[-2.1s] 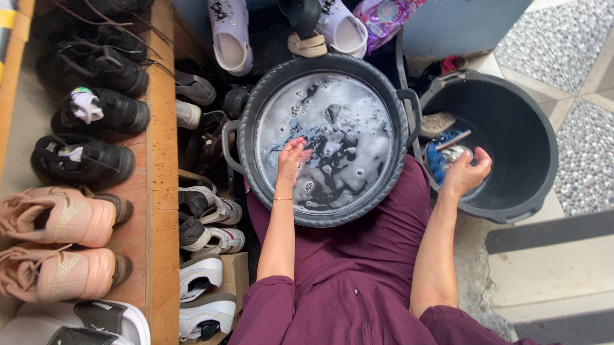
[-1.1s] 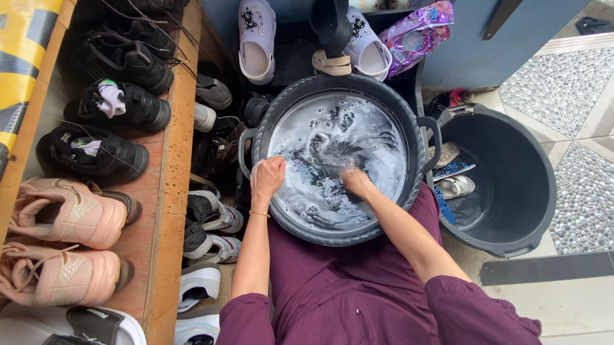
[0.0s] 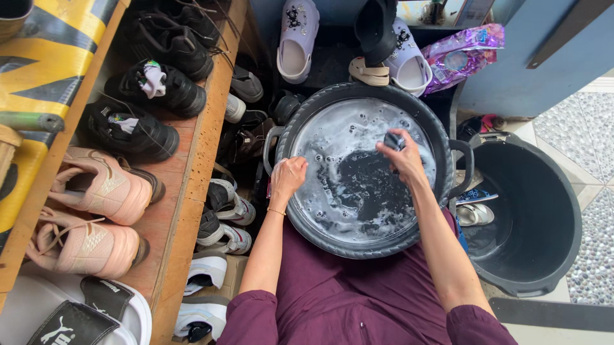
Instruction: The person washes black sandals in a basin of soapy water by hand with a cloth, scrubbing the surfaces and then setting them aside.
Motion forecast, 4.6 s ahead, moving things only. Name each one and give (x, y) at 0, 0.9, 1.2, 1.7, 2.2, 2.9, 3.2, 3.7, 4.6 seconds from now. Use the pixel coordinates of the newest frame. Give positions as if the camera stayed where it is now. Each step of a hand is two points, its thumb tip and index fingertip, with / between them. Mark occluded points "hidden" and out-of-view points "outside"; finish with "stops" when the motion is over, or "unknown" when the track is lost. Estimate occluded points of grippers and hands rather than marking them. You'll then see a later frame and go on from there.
black sandal: (375, 31) (372, 24) (370, 28) (373, 32) (360, 76) (371, 138) (372, 134) (374, 136) (380, 158)
black sandal: (286, 105) (286, 105) (286, 105) (286, 105) (286, 105) (291, 100) (307, 98) (335, 144) (327, 150)
left hand: (306, 164)/(302, 164) (307, 163)/(301, 164) (311, 174)/(316, 171) outside/(257, 327) (273, 282)/(282, 278) (294, 108)/(279, 96) (322, 136)/(312, 122) (358, 181)/(337, 156) (333, 179)/(337, 159)
right hand: (378, 146)/(388, 134) (380, 44)/(400, 58) (385, 45)/(396, 59) (391, 45)/(400, 50) (393, 103)/(392, 97) (375, 172)/(380, 168) (374, 170)/(377, 170) (371, 164)/(391, 139) (375, 174)/(380, 151)

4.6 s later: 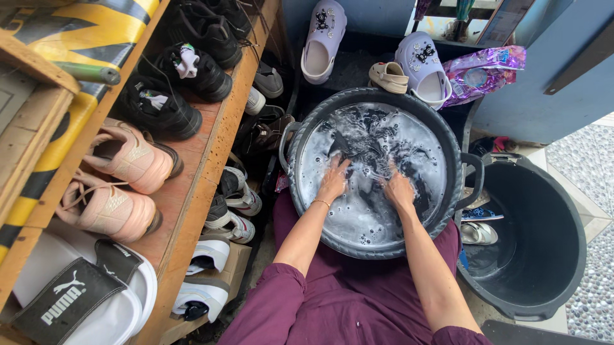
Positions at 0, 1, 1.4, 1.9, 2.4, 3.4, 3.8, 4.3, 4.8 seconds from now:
black sandal: (391, 163) (376, 146) stops
black sandal: (340, 151) (325, 178) stops
grey and white cloth: hidden (403, 189) (399, 193) (394, 194) (385, 193) (383, 191) (378, 200) (382, 196) (386, 183)
pink detergent sachet: (282, 181) (282, 181) (284, 183) (287, 185) (292, 189) (362, 190) (366, 192) (369, 197) (372, 201)
left hand: (342, 181)/(349, 161) (269, 163)/(269, 161) (289, 173)/(290, 176) (288, 172)/(288, 172) (276, 175)/(277, 171) (355, 188)/(352, 189) (357, 189)/(355, 190) (359, 193)/(359, 194) (365, 196)/(361, 201)
right hand: (384, 179)/(391, 158) (405, 178)/(403, 180) (405, 178)/(401, 183) (404, 180)/(398, 184) (394, 180)/(391, 178) (366, 195)/(376, 178) (358, 204)/(359, 193) (363, 198)/(363, 190) (372, 187)/(374, 184)

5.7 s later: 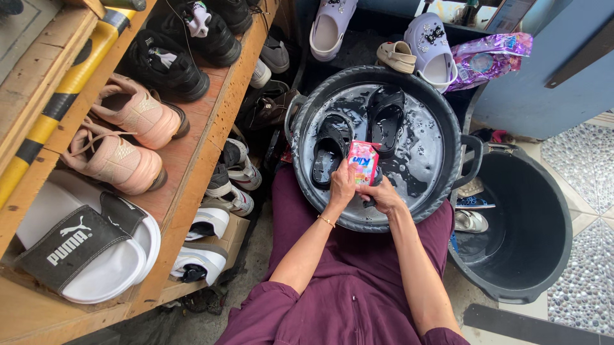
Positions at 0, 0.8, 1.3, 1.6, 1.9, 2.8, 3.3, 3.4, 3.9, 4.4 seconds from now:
black sandal: (331, 149) (331, 149) (331, 149) (331, 149) (331, 149) (331, 149) (331, 149) (325, 153) (339, 163) (331, 148)
grey and white cloth: (374, 182) (391, 173) (391, 162) (390, 168) (387, 166) (389, 161) (385, 163) (383, 161) (352, 180) (339, 170)
pink detergent sachet: (362, 163) (374, 175) (373, 180) (369, 175) (374, 178) (252, 146) (280, 156) (285, 158) stops
left hand: (355, 162)/(351, 167) (363, 171)/(361, 176) (367, 172)/(362, 179) (360, 170)/(357, 176) (367, 177)/(364, 179) (256, 157)/(256, 161) (302, 155)/(294, 146) (328, 159)/(304, 142) (344, 177)/(346, 170) (336, 172)/(338, 161)
right hand: (355, 187)/(357, 179) (370, 170)/(371, 165) (381, 160)/(382, 159) (384, 161)/(376, 167) (370, 168)/(373, 160) (391, 159)/(396, 154) (388, 165)/(391, 148) (383, 164)/(391, 149) (352, 183)/(357, 174) (343, 183)/(341, 162)

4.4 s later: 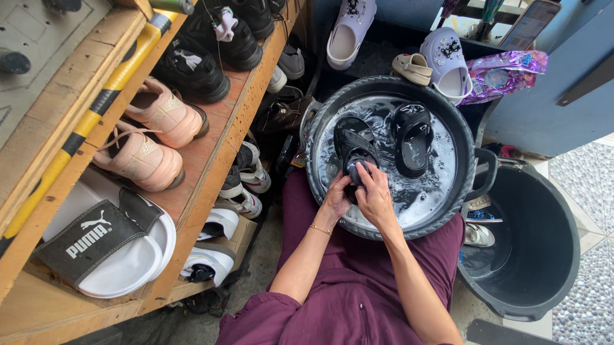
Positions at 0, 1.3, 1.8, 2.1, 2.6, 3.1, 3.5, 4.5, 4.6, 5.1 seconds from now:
black sandal: (355, 150) (359, 151) (364, 150) (364, 151) (364, 150) (363, 152) (372, 152) (371, 162) (369, 160) (376, 166)
grey and white cloth: (358, 172) (363, 169) (370, 155) (369, 165) (370, 167) (371, 166) (379, 163) (398, 155) (384, 158) (417, 161)
left hand: (352, 175)/(354, 165) (344, 165)/(357, 164) (349, 165)/(359, 162) (348, 164)/(359, 164) (348, 162)/(361, 162) (347, 163)/(359, 164) (355, 166)/(367, 165) (357, 172)/(362, 166) (351, 166)/(358, 163) (368, 182)/(361, 168)
right hand: (361, 186)/(360, 165) (359, 187)/(360, 166) (367, 166)/(364, 150) (366, 173)/(366, 161) (364, 184)/(367, 167) (363, 180)/(365, 165) (369, 159)/(369, 150) (394, 158)/(405, 141) (380, 173)/(385, 155) (417, 152)/(425, 144)

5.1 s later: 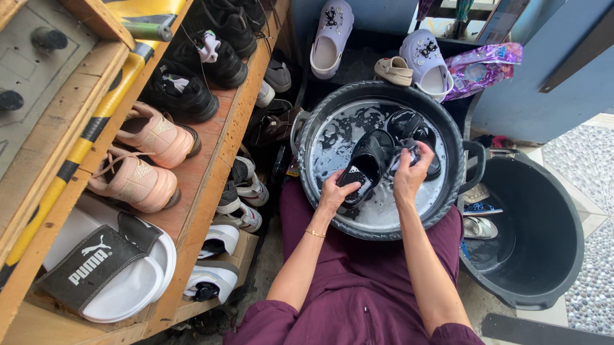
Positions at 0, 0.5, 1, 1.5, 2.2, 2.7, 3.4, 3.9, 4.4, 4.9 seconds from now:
black sandal: (366, 168) (367, 174) (367, 176) (367, 174) (358, 165) (359, 164) (354, 163) (349, 175) (358, 171) (360, 169)
grey and white cloth: (404, 158) (396, 142) (391, 146) (388, 155) (345, 176) (357, 177) (358, 173) (360, 151) (377, 139) (389, 134)
left hand: (359, 184)/(352, 171) (356, 190)/(348, 172) (356, 191)/(349, 173) (359, 193)/(349, 174) (352, 190)/(341, 176) (349, 186)/(338, 172) (355, 191)/(340, 173) (353, 193)/(339, 173) (356, 193)/(344, 171) (351, 188)/(339, 173)
right hand: (402, 150)/(409, 141) (392, 141)/(393, 138) (385, 141)/(393, 140) (376, 156)/(384, 152) (340, 179)/(341, 169) (347, 180)/(347, 165) (350, 176)/(351, 160) (359, 158)/(358, 148) (376, 141)/(374, 133) (388, 138)/(387, 130)

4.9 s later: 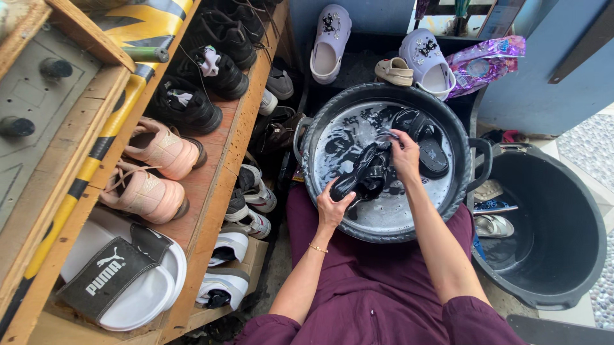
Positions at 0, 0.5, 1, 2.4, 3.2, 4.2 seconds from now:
black sandal: (362, 173) (366, 177) (368, 177) (378, 178) (356, 164) (359, 163)
grey and white cloth: (389, 137) (396, 142) (399, 149) (427, 151) (350, 188) (362, 185)
left hand: (353, 192)/(341, 178) (343, 189)/(346, 181) (339, 181)/(341, 173) (349, 181)/(359, 184) (339, 177)/(350, 183) (342, 177)/(353, 180)
right hand: (388, 141)/(386, 133) (395, 145)/(397, 139) (401, 157)/(393, 146) (443, 135)/(447, 135) (350, 184)/(355, 179) (357, 177)/(366, 177)

